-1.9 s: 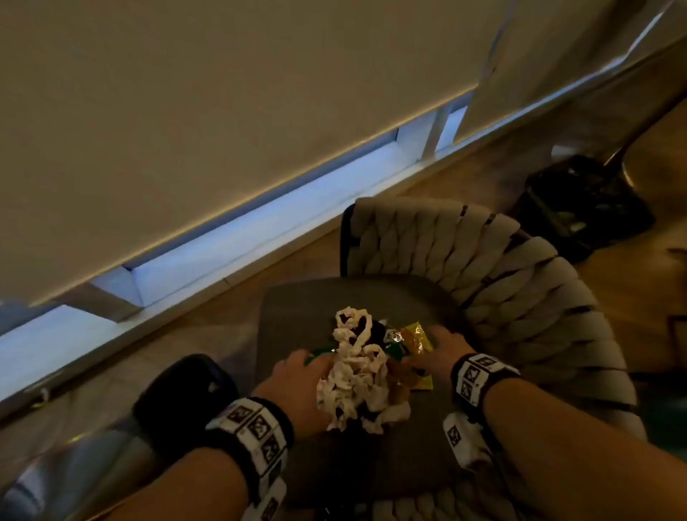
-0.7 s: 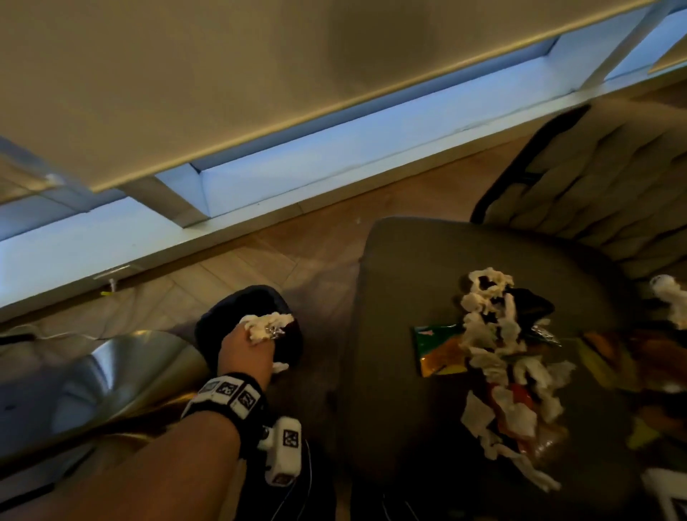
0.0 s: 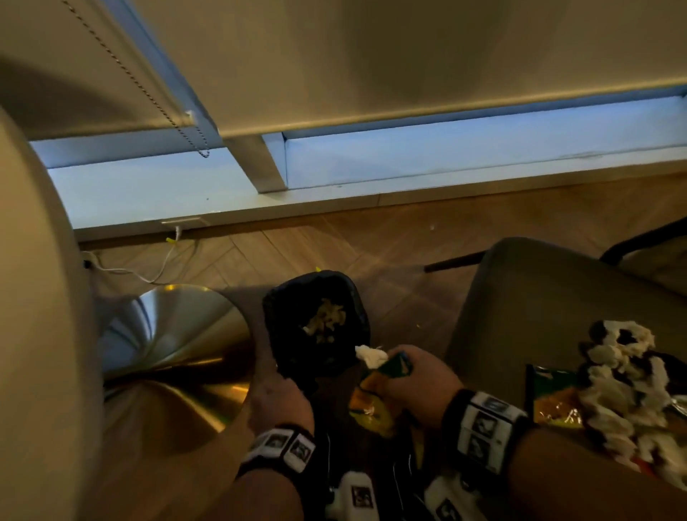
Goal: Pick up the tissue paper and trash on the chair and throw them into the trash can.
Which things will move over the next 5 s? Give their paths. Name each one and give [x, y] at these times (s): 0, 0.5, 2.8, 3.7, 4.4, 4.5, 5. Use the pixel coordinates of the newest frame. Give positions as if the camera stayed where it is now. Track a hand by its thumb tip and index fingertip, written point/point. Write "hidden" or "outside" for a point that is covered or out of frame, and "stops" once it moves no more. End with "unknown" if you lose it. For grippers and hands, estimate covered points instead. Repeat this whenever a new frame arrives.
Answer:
bunch of yellow and green wrappers with tissue: [377, 389] [287, 327] hidden hidden hidden hidden hidden
green-orange wrapper with tissue: [564, 397] [564, 397] [315, 325] hidden hidden hidden hidden
white tissue wad with red wrapper: [623, 440] [623, 440] [661, 459] [314, 318] hidden hidden hidden
tissue scraps with red-orange wrapper: hidden hidden hidden [615, 430] [615, 430] [615, 430] [584, 442]
twisted white tissues with black wrapper: [627, 349] [627, 349] [627, 349] [627, 349] [627, 349] [627, 349] [568, 349]
left hand: [285, 381]/[279, 391] [320, 391]/[306, 391] [318, 334]/[308, 335] [329, 395]/[317, 390] outside outside/[678, 446] [601, 456]/[606, 442]
right hand: [367, 386]/[377, 367] [339, 344]/[361, 319] [685, 505]/[664, 467] [347, 345]/[348, 321] outside [682, 455]/outside [592, 396]/[590, 361]

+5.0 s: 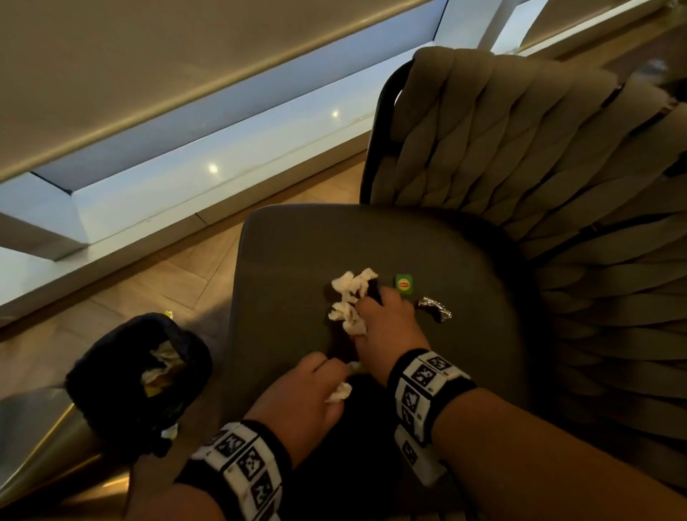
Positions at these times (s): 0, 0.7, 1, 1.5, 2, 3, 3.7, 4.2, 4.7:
tissue scraps with red-orange wrapper: [339, 389] [75, 391] [48, 397] hidden hidden hidden hidden hidden hidden
twisted white tissues with black wrapper: [354, 299] [233, 398] [173, 390] [162, 372] stops
small white tissue piece: hidden [344, 288] [344, 288] [344, 288] [344, 288] [395, 302] hidden hidden hidden
silver foil scrap: [435, 308] [435, 308] [435, 308] [435, 308] [429, 337] [417, 403] hidden hidden hidden
yellow-orange snack packet with tissue scrap: hidden [408, 369] [408, 369] [408, 369] [408, 369] [401, 410] [317, 369] [183, 382] [145, 388]
left hand: [348, 397]/[358, 379] [62, 385]/[47, 402] outside/[53, 516] [91, 459]/[91, 452] [354, 406]/[354, 332] [393, 298]/[399, 279] [118, 395]/[124, 405] [105, 486]/[112, 483] [156, 447]/[166, 447]
right hand: [355, 338]/[354, 305] [177, 427]/[163, 418] [99, 427]/[109, 407] [112, 374]/[128, 358] [395, 307]/[403, 272] [430, 417]/[415, 403] [288, 382]/[284, 366] [113, 404]/[143, 388] [159, 369]/[161, 364]

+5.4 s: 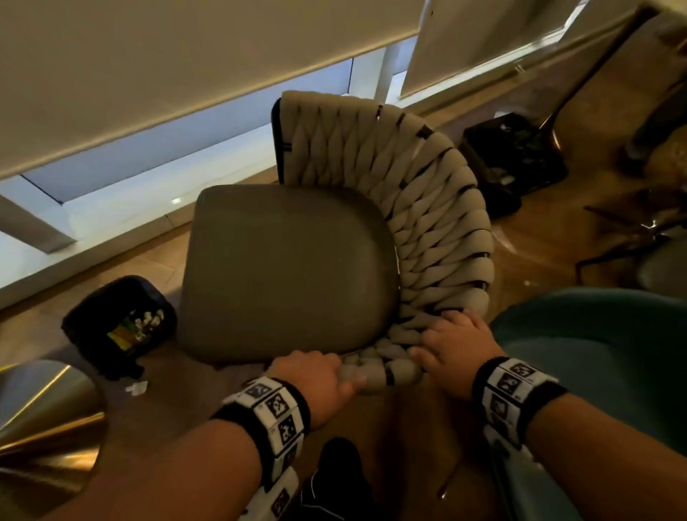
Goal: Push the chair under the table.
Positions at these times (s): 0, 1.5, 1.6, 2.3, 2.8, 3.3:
gray chair with woven backrest: [343, 263] [343, 263] [343, 263] [343, 263] [343, 263] [203, 437]
left hand: [362, 377]/[338, 382] outside outside outside outside outside
right hand: [410, 349]/[416, 350] [325, 230]/[321, 181] [319, 210]/[308, 174] [323, 262]/[305, 233] [216, 327]/[189, 297] [96, 320]/[65, 283]

